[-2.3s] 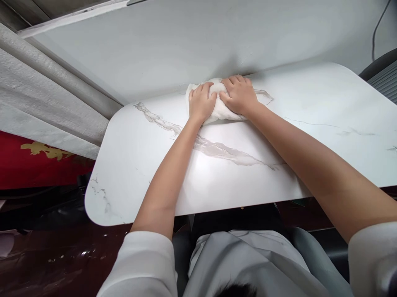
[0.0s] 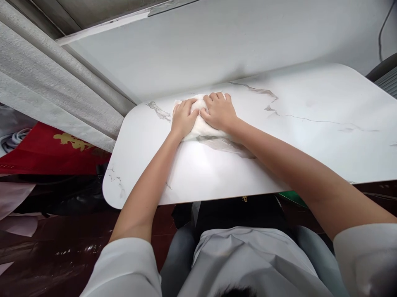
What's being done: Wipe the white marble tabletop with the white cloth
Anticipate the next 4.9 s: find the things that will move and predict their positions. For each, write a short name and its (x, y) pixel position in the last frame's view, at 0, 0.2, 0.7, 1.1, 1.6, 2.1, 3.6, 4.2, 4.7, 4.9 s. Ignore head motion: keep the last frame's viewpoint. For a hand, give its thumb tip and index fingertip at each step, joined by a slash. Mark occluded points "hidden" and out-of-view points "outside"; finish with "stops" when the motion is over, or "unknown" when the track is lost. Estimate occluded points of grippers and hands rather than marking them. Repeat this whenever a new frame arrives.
white cloth: (201, 118) (199, 112) (195, 105) (195, 101) (195, 101) (197, 112) (198, 134) (190, 113) (188, 107) (188, 106)
left hand: (196, 111)/(200, 103) (194, 105)/(198, 98) (191, 97)/(195, 91) (190, 90)/(194, 87) (189, 93)/(194, 87) (191, 106)/(195, 98) (192, 125)/(196, 117) (186, 105)/(189, 100) (182, 98)/(185, 93) (182, 98)/(185, 92)
right hand: (203, 106)/(204, 103) (200, 101)/(202, 97) (197, 92)/(201, 90) (193, 84)/(200, 87) (193, 82)/(200, 87) (201, 102)/(201, 99) (201, 122)/(203, 118) (193, 102)/(196, 99) (185, 88)/(192, 92) (185, 88)/(192, 92)

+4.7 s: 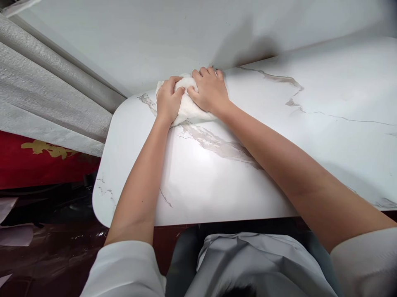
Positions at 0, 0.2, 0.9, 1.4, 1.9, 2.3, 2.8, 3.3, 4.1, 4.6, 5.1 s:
white cloth: (187, 100) (188, 100) (192, 123) (180, 184) (162, 184) (149, 155) (156, 126) (158, 112) (162, 102) (177, 112) (232, 148)
left hand: (180, 89)/(183, 82) (180, 89)/(183, 81) (185, 117)/(190, 106) (171, 176)/(173, 157) (145, 176)/(147, 159) (141, 145)/(143, 133) (146, 119)/(149, 109) (149, 104)/(151, 96) (153, 92)/(155, 86) (169, 105)/(172, 96) (222, 137)/(224, 124)
right hand: (183, 76)/(192, 81) (183, 77)/(192, 81) (196, 113)/(198, 106) (178, 175)/(182, 152) (150, 178)/(156, 155) (147, 144)/(151, 132) (154, 115)/(158, 111) (158, 100)/(160, 95) (155, 83)/(165, 85) (180, 103)/(179, 95) (237, 143)/(231, 122)

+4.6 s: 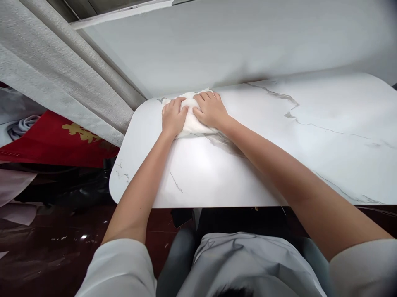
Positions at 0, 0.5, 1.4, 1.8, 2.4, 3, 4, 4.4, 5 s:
white cloth: (191, 115) (238, 147) (251, 131) (244, 101) (243, 94) (259, 119) (312, 168) (308, 124) (299, 94)
left hand: (185, 108)/(188, 101) (230, 137)/(232, 126) (246, 118)/(249, 109) (239, 91)/(242, 85) (240, 84)/(244, 79) (254, 109)/(252, 100) (320, 158)/(310, 138) (313, 111)/(308, 99) (302, 79)/(299, 75)
right hand: (196, 107)/(194, 101) (243, 142)/(238, 126) (254, 119)/(252, 112) (243, 86)/(244, 87) (242, 78)/(241, 81) (264, 109)/(258, 101) (324, 153)/(310, 139) (319, 109)/(310, 103) (308, 81)/(301, 77)

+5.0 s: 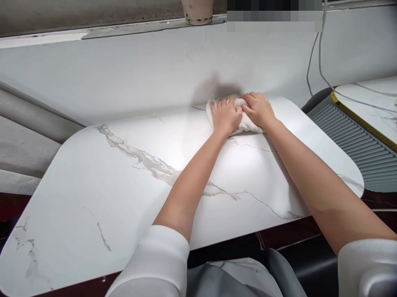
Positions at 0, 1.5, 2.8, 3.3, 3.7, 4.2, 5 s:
white cloth: (239, 116) (264, 171) (278, 122) (282, 113) (286, 121) (298, 165) (241, 144)
left hand: (236, 105)/(235, 100) (268, 163)/(259, 143) (280, 114)/(279, 107) (283, 105)/(282, 99) (287, 116)/(286, 108) (304, 160)/(298, 143) (239, 136)/(241, 126)
right hand: (242, 105)/(238, 101) (269, 162)/(260, 145) (288, 113)/(284, 106) (291, 104)/(284, 98) (296, 115)/(290, 105) (308, 158)/(304, 142) (246, 135)/(245, 125)

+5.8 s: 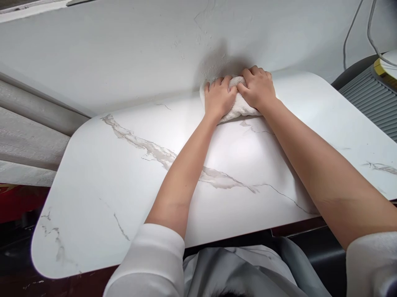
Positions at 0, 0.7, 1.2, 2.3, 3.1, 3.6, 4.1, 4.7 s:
white cloth: (234, 99) (240, 127) (246, 192) (200, 117) (198, 114) (204, 177) (188, 206) (163, 140)
left hand: (233, 82)/(234, 77) (235, 118)/(234, 106) (240, 186)/(237, 161) (194, 109)/(198, 99) (189, 107)/(192, 96) (191, 172)/(193, 152) (170, 203)/(177, 178) (147, 133)/(154, 122)
right hand: (239, 82)/(242, 81) (244, 117)/(241, 103) (249, 183)/(246, 158) (203, 104)/(203, 101) (199, 102)/(199, 96) (202, 168)/(201, 146) (179, 199)/(181, 170) (158, 129)/(161, 123)

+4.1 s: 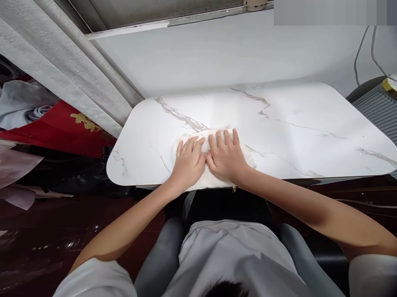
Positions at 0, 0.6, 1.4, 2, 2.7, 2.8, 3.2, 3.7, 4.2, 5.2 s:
white cloth: (211, 160) (196, 118) (190, 102) (192, 111) (179, 165) (176, 165) (166, 140) (162, 114) (164, 105) (143, 132)
left hand: (201, 152)/(206, 140) (188, 110)/(193, 104) (183, 94)/(188, 89) (184, 105)/(188, 99) (168, 158)/(173, 145) (165, 159)/(170, 145) (157, 132)/(165, 121) (155, 107)/(160, 100) (155, 98)/(160, 91) (133, 126)/(139, 115)
right hand: (207, 152)/(210, 136) (195, 108)/(197, 106) (191, 90)/(192, 92) (192, 103)/(194, 101) (174, 161)/(172, 144) (171, 160)/(169, 143) (167, 129)/(167, 122) (164, 104)/(166, 103) (158, 94)/(163, 94) (141, 124)/(146, 118)

